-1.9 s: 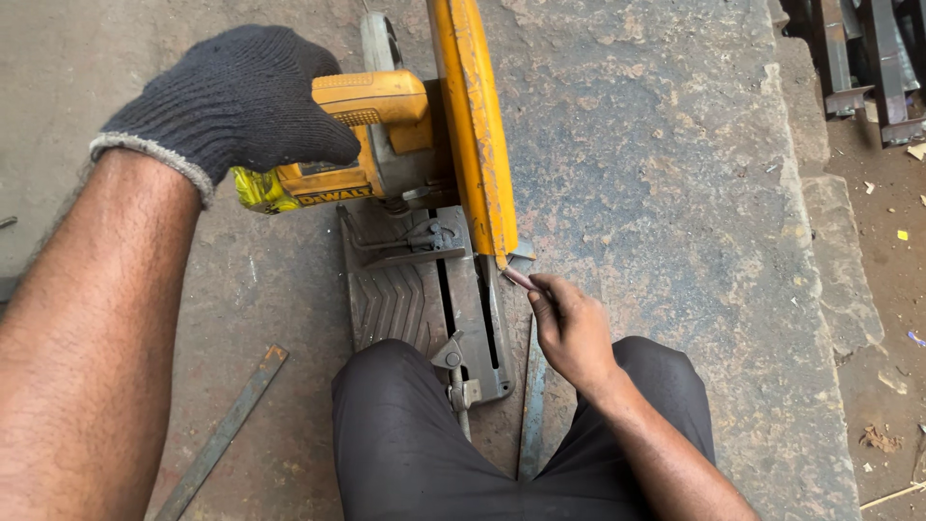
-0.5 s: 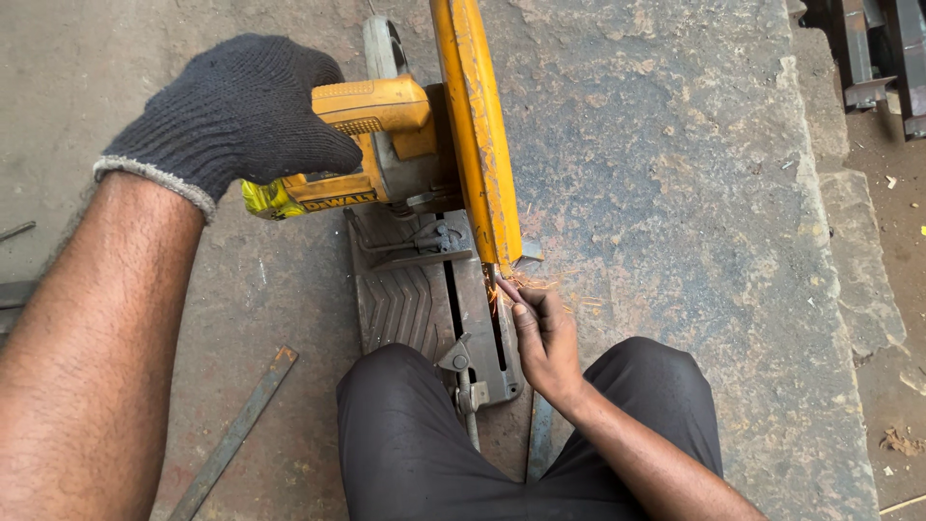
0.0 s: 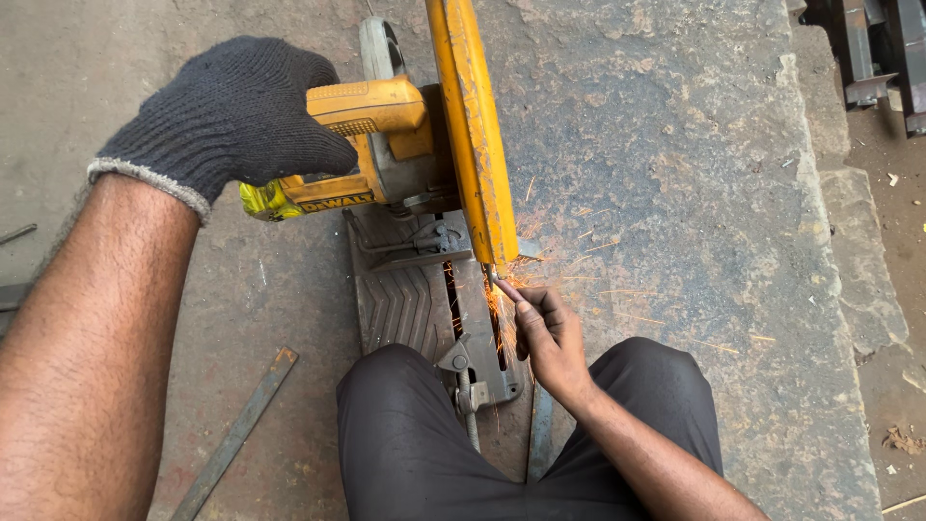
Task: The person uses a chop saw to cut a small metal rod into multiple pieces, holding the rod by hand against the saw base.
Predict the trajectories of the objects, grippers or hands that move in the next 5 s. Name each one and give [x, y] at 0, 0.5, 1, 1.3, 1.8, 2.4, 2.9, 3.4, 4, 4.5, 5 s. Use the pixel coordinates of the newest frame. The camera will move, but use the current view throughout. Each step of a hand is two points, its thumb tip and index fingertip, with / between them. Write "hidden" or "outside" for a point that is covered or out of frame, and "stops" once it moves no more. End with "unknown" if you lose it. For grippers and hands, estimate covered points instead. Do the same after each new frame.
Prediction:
short metal rod: [509, 291] [509, 291] [508, 291] [508, 291] [509, 293] [586, 351] [614, 388] [621, 402] [521, 288] [516, 290] [512, 289]
right hand: [524, 305]/[515, 299] [525, 303]/[513, 305] [528, 303]/[517, 312] [529, 301]/[515, 310] [535, 298]/[513, 314] [602, 337]/[584, 340] [621, 386]/[602, 383] [623, 396]/[606, 392] [525, 301]/[527, 290] [521, 305]/[525, 294] [519, 305]/[517, 298]

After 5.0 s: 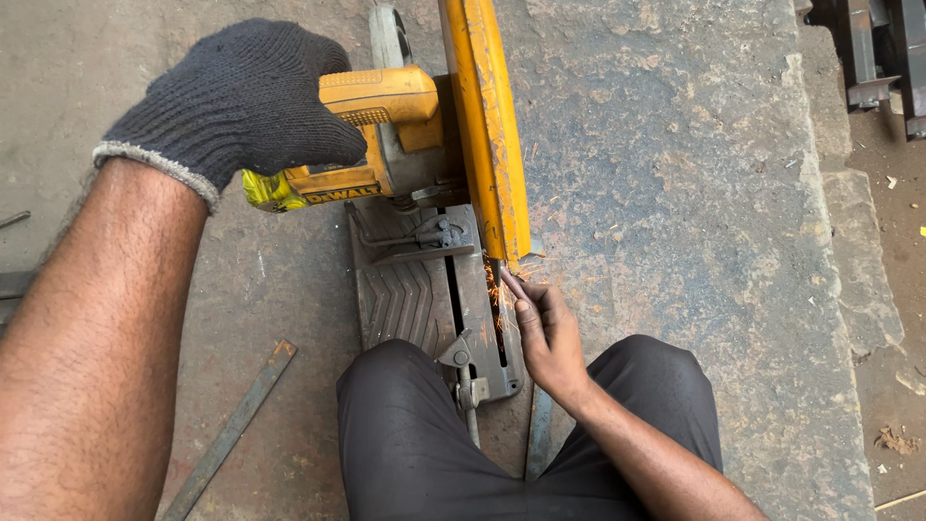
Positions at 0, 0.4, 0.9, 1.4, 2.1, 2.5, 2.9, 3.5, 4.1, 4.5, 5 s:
short metal rod: [514, 285] [515, 288] [515, 288] [519, 292] [568, 319] [570, 323] [524, 284] [514, 279] stops
right hand: [520, 302]/[518, 295] [527, 302]/[515, 299] [533, 300]/[518, 304] [541, 293]/[516, 308] [573, 330]/[573, 318] [570, 335]/[576, 323] [526, 293]/[529, 286] [521, 294]/[519, 278] stops

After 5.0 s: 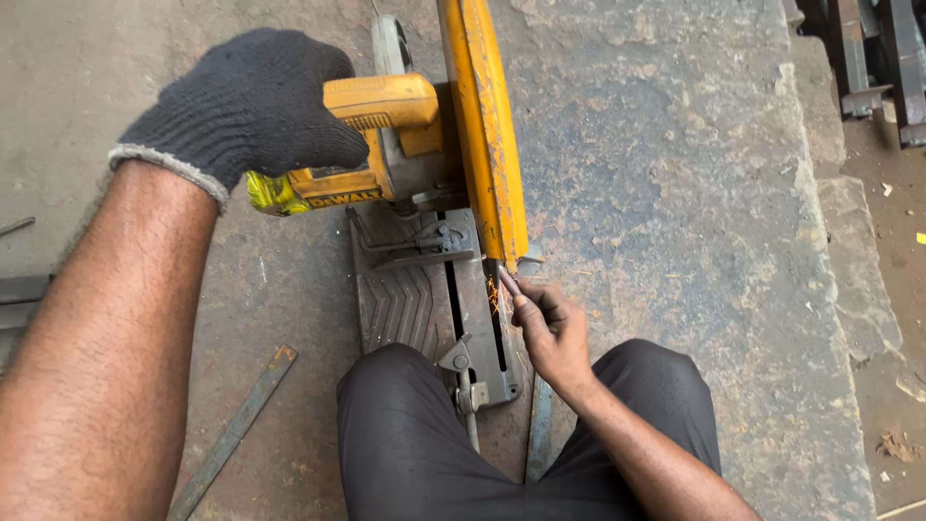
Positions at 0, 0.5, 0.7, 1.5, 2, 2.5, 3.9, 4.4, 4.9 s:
short metal rod: [511, 285] [513, 288] [514, 289] [518, 293] [511, 285] [513, 284] [477, 287] [542, 275] [638, 345]
yellow DeWalt chop saw: [428, 155] [429, 157] [431, 157] [427, 156] [428, 153] [427, 153] [347, 184] [402, 133] [392, 145]
left hand: [351, 156]/[332, 96] [352, 160]/[333, 101] [352, 162]/[335, 103] [353, 159]/[334, 100] [352, 156]/[331, 98] [353, 155]/[330, 100] [448, 124]/[436, 69] [465, 99]/[447, 46] [316, 145]/[283, 89]
right hand: [520, 299]/[513, 286] [530, 294]/[514, 303] [532, 293]/[513, 301] [540, 291]/[516, 305] [524, 296]/[514, 289] [519, 300]/[519, 284] [489, 289]/[482, 289] [557, 291]/[541, 271] [658, 344]/[633, 345]

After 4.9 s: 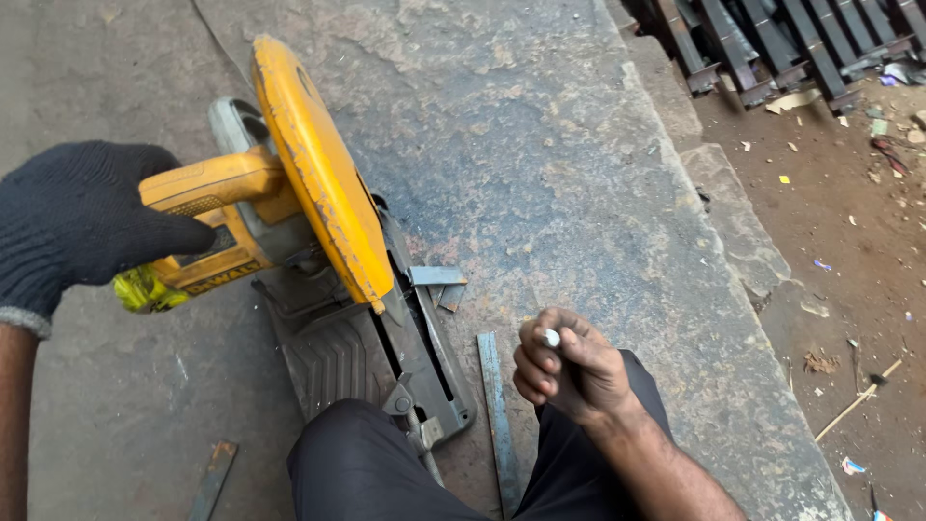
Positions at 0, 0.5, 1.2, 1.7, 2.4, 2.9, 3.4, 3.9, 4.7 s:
short metal rod: [551, 340] [571, 344] [446, 322] [457, 337] [443, 317] [431, 319] stops
left hand: [209, 240]/[165, 196] [212, 249]/[164, 207] [216, 242]/[177, 200] [221, 249]/[192, 208] [225, 251]/[194, 206] stops
right hand: [567, 334]/[546, 342] [582, 335]/[561, 357] [466, 337]/[450, 336] [466, 348]/[454, 337] [458, 330]/[455, 314] [443, 332]/[439, 318] [449, 331]/[441, 319] [453, 324]/[444, 323] [450, 327]/[443, 327]

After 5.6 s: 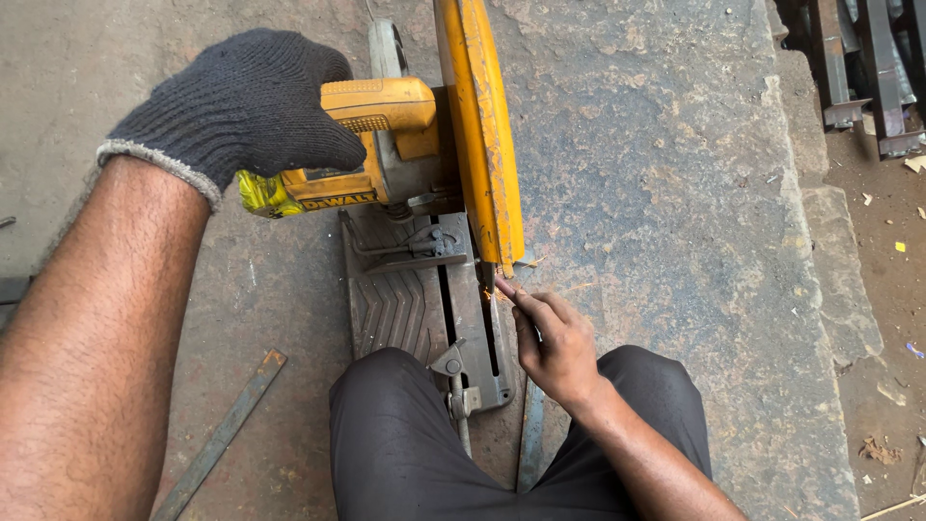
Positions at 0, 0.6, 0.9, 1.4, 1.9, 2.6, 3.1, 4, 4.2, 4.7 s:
short metal rod: [508, 289] [512, 291] [513, 293] [526, 304] [552, 302] [566, 311] [513, 289] [505, 290] stops
right hand: [520, 311]/[515, 293] [526, 311]/[522, 297] [531, 306]/[518, 306] [542, 303]/[522, 319] [573, 324]/[546, 310] [571, 322]/[553, 330] [514, 298]/[520, 287] [508, 303]/[508, 289] [509, 303]/[507, 290] [514, 298]/[507, 307]

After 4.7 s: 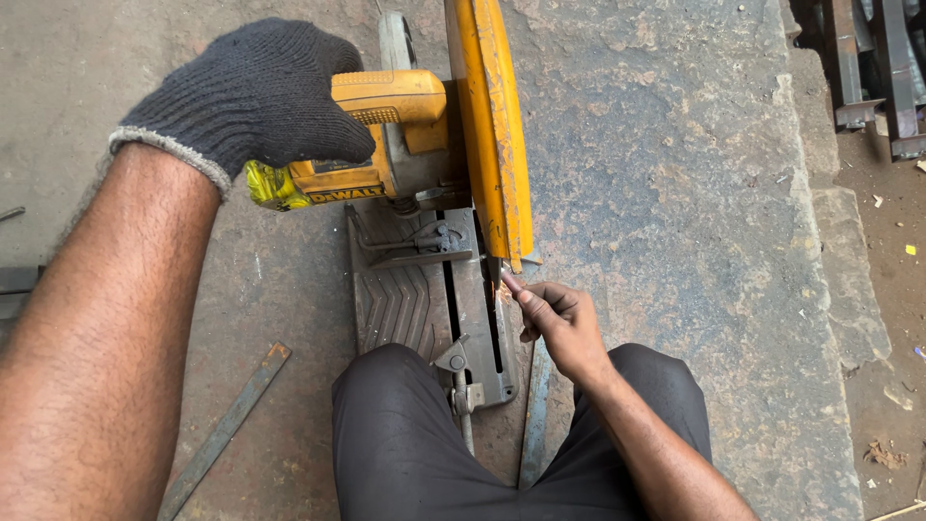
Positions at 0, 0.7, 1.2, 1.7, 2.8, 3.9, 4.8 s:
short metal rod: [514, 285] [614, 326] [644, 351] [652, 366] [517, 284] stops
right hand: [522, 295]/[515, 305] [639, 332]/[617, 328] [658, 344]/[632, 359] [656, 355]/[632, 370] [521, 298]/[520, 295] [530, 296]/[516, 308] [533, 295]/[514, 308]

